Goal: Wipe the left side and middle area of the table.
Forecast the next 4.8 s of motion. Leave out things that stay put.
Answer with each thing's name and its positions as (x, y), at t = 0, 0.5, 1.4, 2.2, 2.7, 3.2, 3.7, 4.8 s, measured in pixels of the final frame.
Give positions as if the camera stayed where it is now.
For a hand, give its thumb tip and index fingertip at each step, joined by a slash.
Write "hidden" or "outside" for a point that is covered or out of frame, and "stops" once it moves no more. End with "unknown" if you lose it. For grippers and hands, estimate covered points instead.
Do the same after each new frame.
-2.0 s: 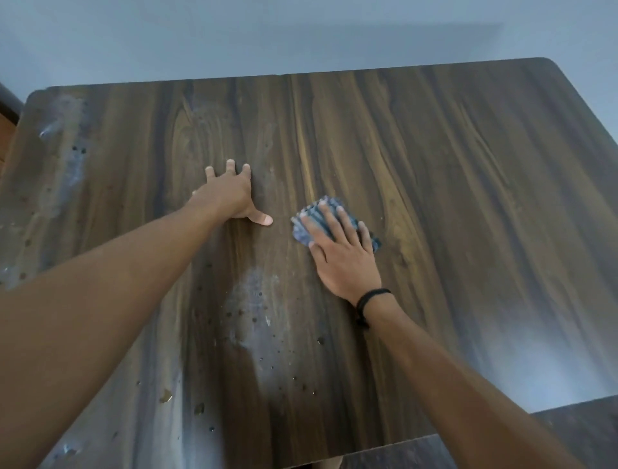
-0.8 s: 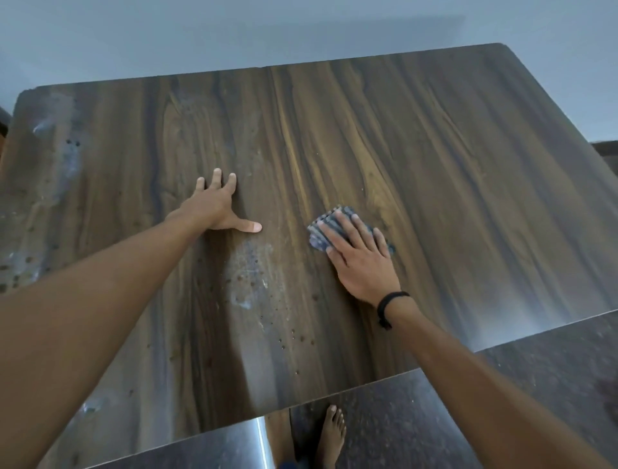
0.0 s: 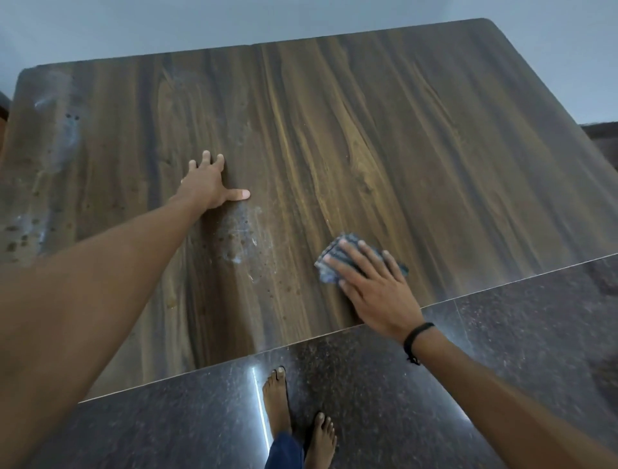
blue checked cloth: (352, 260) (343, 281) (313, 238) (281, 222) (276, 142) (261, 118) (248, 90) (222, 55)
left hand: (249, 195)/(218, 154) (250, 194)/(219, 154) (250, 193)/(218, 153) (229, 188)/(207, 133) (226, 185)/(206, 127) (204, 146)/(191, 92) (207, 145)/(191, 93) (196, 128)/(174, 77)
right hand: (347, 279)/(332, 253) (336, 302)/(320, 277) (303, 253)/(290, 227) (276, 242)/(259, 219) (261, 152)/(254, 130) (253, 129)/(243, 109) (240, 101)/(231, 83) (210, 66)/(200, 49)

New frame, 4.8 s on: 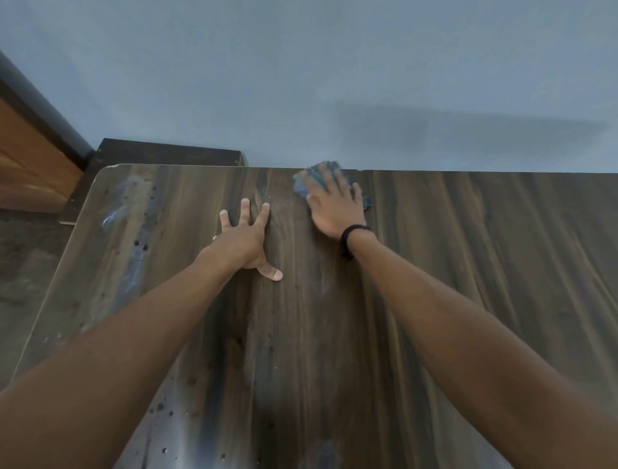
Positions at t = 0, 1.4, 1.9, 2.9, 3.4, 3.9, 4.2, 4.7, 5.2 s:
blue checked cloth: (327, 186) (315, 313) (322, 362) outside outside outside outside outside outside
left hand: (279, 280)/(265, 204) (247, 285)/(251, 230) (241, 339)/(246, 249) (250, 414)/(236, 324) (250, 408)/(236, 322) (251, 407)/(236, 321) (252, 406)/(236, 320) (252, 412)/(237, 322) (252, 419)/(238, 326)
right hand: (310, 197)/(303, 174) (301, 334)/(292, 302) (305, 384)/(300, 346) outside outside outside outside outside outside

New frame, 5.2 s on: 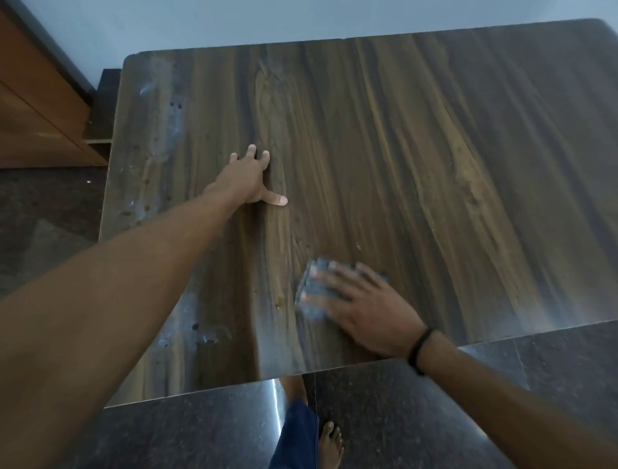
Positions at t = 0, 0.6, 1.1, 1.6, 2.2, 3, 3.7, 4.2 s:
blue checked cloth: (333, 288) (314, 270) (308, 259) (290, 200) (277, 112) (277, 96) (268, 62) (258, 56)
left hand: (287, 205)/(265, 151) (261, 192)/(246, 135) (262, 193)/(247, 138) (244, 182)/(238, 120) (244, 149)/(232, 91) (242, 152)/(232, 90) (245, 151)/(230, 87) (229, 141)/(216, 80)
right hand: (333, 308)/(306, 287) (314, 295)/(286, 275) (309, 279)/(280, 261) (288, 219)/(265, 201) (271, 126)/(257, 106) (273, 109)/(258, 93) (263, 73)/(250, 59) (251, 66)/(239, 50)

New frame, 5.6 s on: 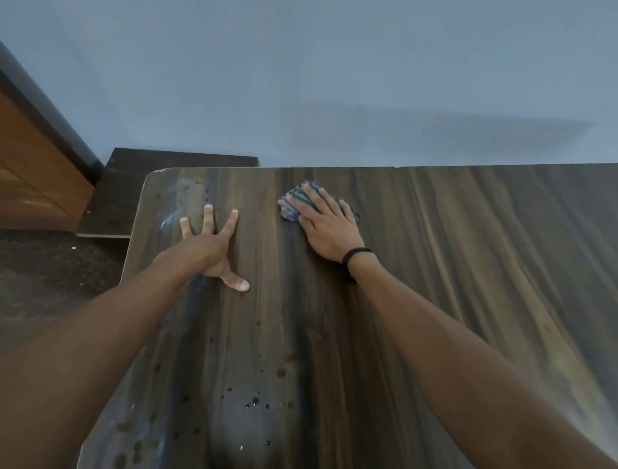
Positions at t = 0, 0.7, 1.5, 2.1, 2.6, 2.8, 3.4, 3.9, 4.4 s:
blue checked cloth: (313, 203) (309, 216) (302, 224) (302, 213) (298, 185) (298, 208) (291, 204) (278, 180) (305, 220)
right hand: (303, 214)/(292, 193) (296, 228)/(288, 204) (297, 237)/(281, 216) (296, 228)/(279, 205) (289, 197)/(277, 176) (294, 223)/(278, 202) (285, 219)/(269, 199) (269, 194)/(255, 172) (294, 237)/(283, 213)

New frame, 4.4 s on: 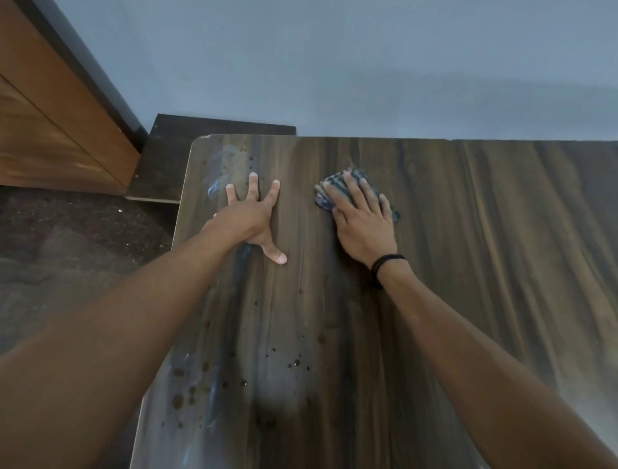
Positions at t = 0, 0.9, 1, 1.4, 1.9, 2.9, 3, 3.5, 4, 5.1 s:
blue checked cloth: (351, 193) (326, 192) (316, 214) (361, 258) (348, 329) (346, 399) (335, 449) outside outside outside
left hand: (281, 266)/(275, 182) (269, 306)/(261, 214) (269, 307)/(262, 214) (268, 305)/(261, 214) (264, 377)/(265, 264) (264, 365)/(264, 269) (266, 367)/(264, 276) (269, 418)/(262, 297) (271, 424)/(263, 295) (225, 454)/(240, 317)
right hand: (338, 210)/(328, 185) (310, 206)/(303, 180) (308, 231)/(296, 206) (349, 274)/(337, 244) (343, 350)/(321, 321) (331, 425)/(314, 386) outside/(302, 444) outside outside outside

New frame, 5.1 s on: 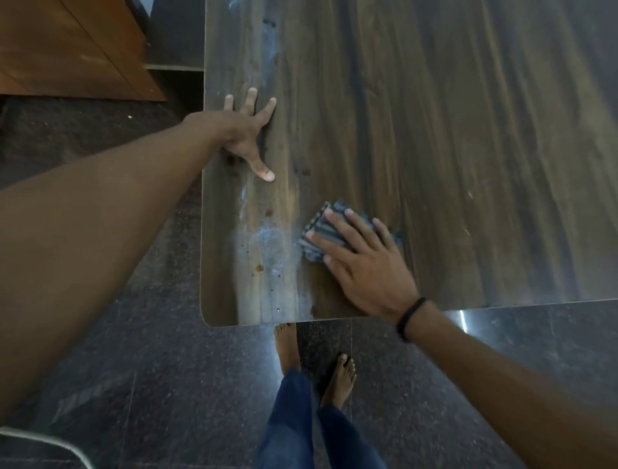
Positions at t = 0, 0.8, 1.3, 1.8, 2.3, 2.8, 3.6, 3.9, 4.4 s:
blue checked cloth: (343, 233) (323, 231) (301, 233) (326, 140) (303, 151) (315, 82) (318, 30) (305, 32) (301, 12)
left hand: (272, 186)/(272, 103) (270, 187)/(271, 102) (257, 168)/(261, 90) (252, 172)/(249, 86) (253, 175)/(249, 89) (252, 143)/(241, 60) (246, 124)/(236, 39) (249, 98)/(245, 11) (250, 92)/(251, 9)
right hand: (333, 253)/(317, 227) (317, 252)/(292, 231) (293, 257)/(271, 234) (317, 156)/(302, 133) (299, 173)/(279, 155) (298, 95)/(292, 75) (306, 45)/(298, 25) (296, 47)/(286, 24) (297, 29)/(281, 11)

